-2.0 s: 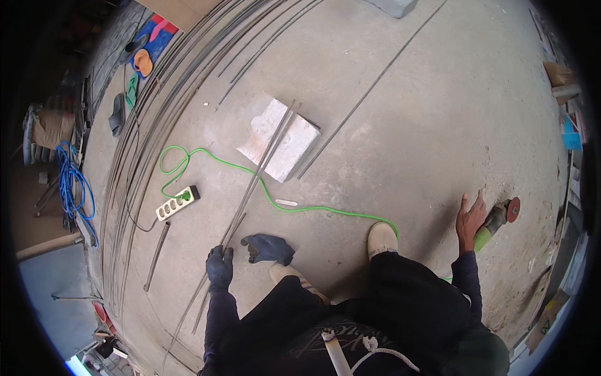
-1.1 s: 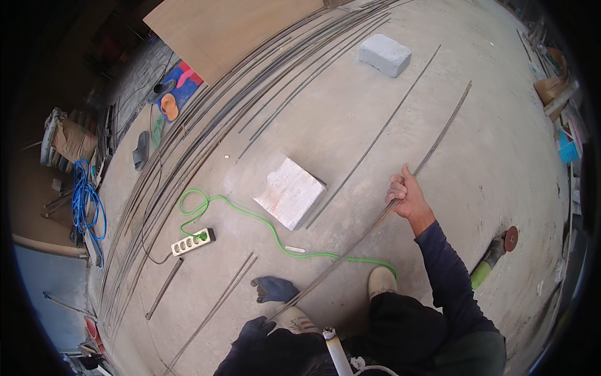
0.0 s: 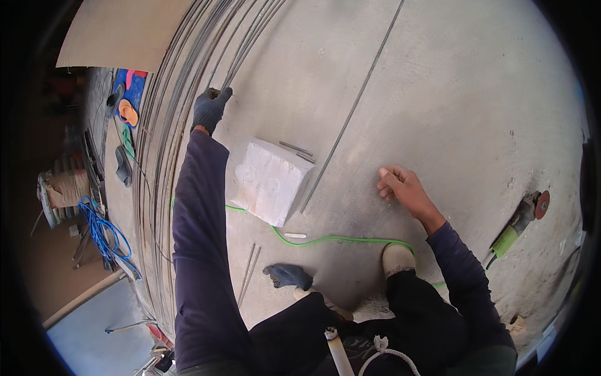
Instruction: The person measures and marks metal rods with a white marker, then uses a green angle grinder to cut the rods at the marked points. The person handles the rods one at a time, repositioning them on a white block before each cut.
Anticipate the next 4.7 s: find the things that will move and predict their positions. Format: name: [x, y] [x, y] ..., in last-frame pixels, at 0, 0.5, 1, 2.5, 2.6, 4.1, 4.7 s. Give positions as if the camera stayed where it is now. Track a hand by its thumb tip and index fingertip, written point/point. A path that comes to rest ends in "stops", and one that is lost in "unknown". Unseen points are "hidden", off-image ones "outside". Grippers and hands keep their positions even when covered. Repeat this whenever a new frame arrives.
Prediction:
pair of thin steel rods: [252, 39] [265, 51] stops
pair of long thin steel rods: [247, 280] [247, 280] [231, 313] [300, 164] [293, 180] [253, 205] [263, 178]
single short steel rod: [360, 94] [360, 94] [360, 94] [360, 94] [360, 94] [402, 89] [364, 96]
left hand: [231, 89]/[224, 100] [215, 229]/[207, 227] [253, 283]/[246, 280] [345, 152]/[311, 111] [295, 204]/[263, 157] [260, 217]/[252, 212] [255, 215]/[256, 209]
right hand: [383, 170]/[379, 178] [350, 167]/[361, 176] [371, 212]/[380, 210] [283, 154]/[274, 175] [295, 117]/[287, 147] [402, 71]/[394, 81] [366, 79]/[354, 91]

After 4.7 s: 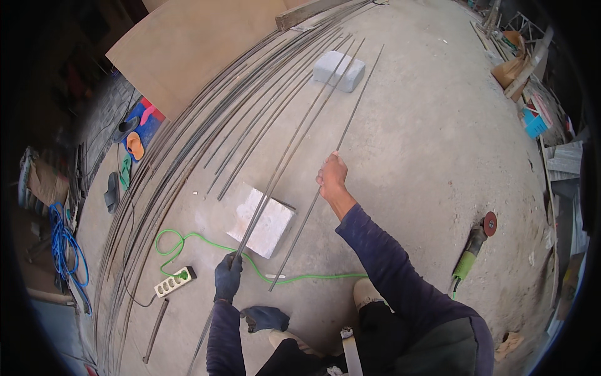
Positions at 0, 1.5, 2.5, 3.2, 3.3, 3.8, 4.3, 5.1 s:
pair of long thin steel rods: [257, 214] [250, 224] [252, 224] [251, 223] [252, 222] [251, 223] [251, 225] [243, 253]
single short steel rod: [333, 160] [294, 170] [284, 168] [283, 165] [285, 164] [283, 164] [282, 164] [273, 182]
right hand: [335, 152]/[327, 160] [292, 171]/[282, 178] [266, 186]/[268, 193] [264, 185]/[272, 194] [266, 184]/[273, 193] [265, 184]/[273, 194] [265, 186]/[276, 189] [249, 253]/[243, 248]

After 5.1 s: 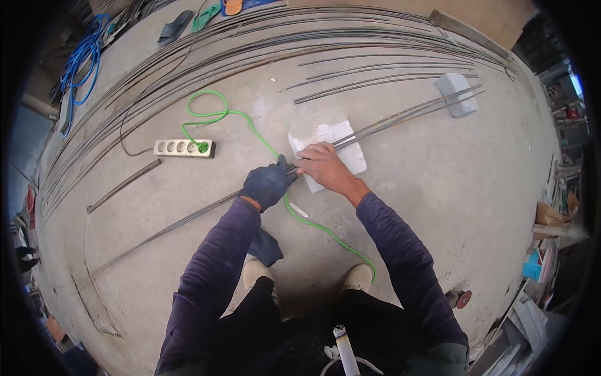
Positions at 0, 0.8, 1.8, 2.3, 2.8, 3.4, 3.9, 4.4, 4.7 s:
pair of long thin steel rods: [293, 169] [313, 151] [314, 154] [264, 180] [253, 188] [270, 178] [261, 184] stops
single short steel rod: [371, 133] [390, 124] [390, 127] [363, 137] [358, 139] [359, 139] [351, 140] stops
white chalk marker: [299, 210] [299, 210] [299, 210] [299, 210] [299, 210] [305, 211] [309, 220] [259, 204] [252, 197]
left hand: [297, 174]/[280, 156] [291, 174]/[274, 157] [289, 176]/[277, 152] [294, 172]/[284, 161] [300, 172]/[299, 165] [298, 171]/[294, 167] [304, 168]/[298, 165] stops
right hand: [301, 173]/[298, 165] [292, 175]/[292, 165] [294, 174]/[294, 166] [303, 168]/[306, 164] [310, 166]/[309, 162] [306, 214]/[312, 209] [317, 225]/[317, 217] [256, 232]/[257, 222] [250, 219]/[250, 212]

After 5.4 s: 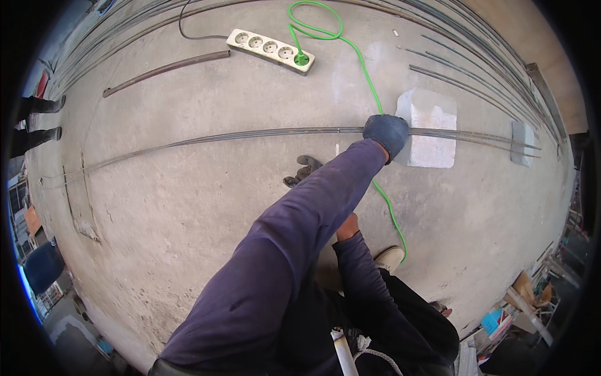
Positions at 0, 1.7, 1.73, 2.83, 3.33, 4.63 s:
pair of long thin steel rods: [338, 129] [343, 129] [344, 130] [420, 126] [420, 126] [412, 132]
single short steel rod: [449, 135] [454, 136] [457, 138] [484, 199] [469, 192] [489, 203]
white chalk marker: [337, 150] hidden hidden [340, 172] stops
left hand: [398, 133]/[395, 133] [399, 132]/[397, 129] [400, 133]/[398, 130] [397, 198]/[390, 192] [330, 152]/[324, 130] [385, 129]/[371, 121]
right hand: [320, 193]/[327, 179] [329, 182]/[337, 177] [334, 181]/[342, 176] [450, 180]/[444, 181] [473, 183]/[470, 182] [420, 199]/[414, 201]

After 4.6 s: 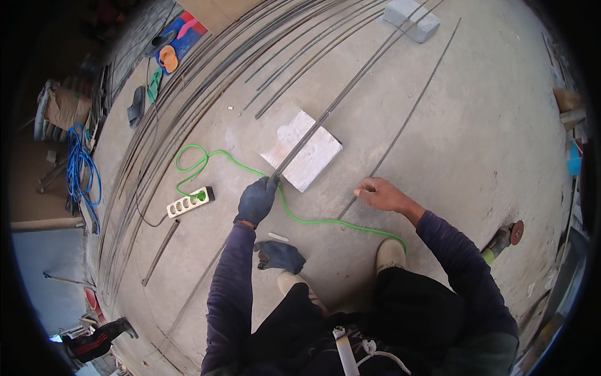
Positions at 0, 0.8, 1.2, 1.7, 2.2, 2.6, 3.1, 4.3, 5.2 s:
pair of long thin steel rods: [280, 169] [296, 150] [295, 148] [293, 158] [344, 174] [344, 174] [344, 174] [280, 176] [299, 163]
green angle grinder: [500, 243] [500, 243] [494, 244] [511, 232] [510, 141] [433, 140] [432, 140] [379, 114] [345, 129]
left hand: [276, 181]/[270, 182] [275, 167]/[270, 183] [270, 168]/[265, 183] [281, 170]/[267, 167] [393, 184]/[383, 164] [410, 186]/[400, 176] [396, 196]/[387, 188] [278, 171]/[277, 177] [275, 168]/[273, 177]
right hand: [356, 192]/[359, 194] [453, 213]/[458, 214] [475, 249]/[483, 263] [499, 239]/[498, 243] [498, 140]/[490, 135] [416, 143]/[408, 144] [411, 157]/[413, 150] [382, 155]/[388, 136] [353, 166]/[361, 145]

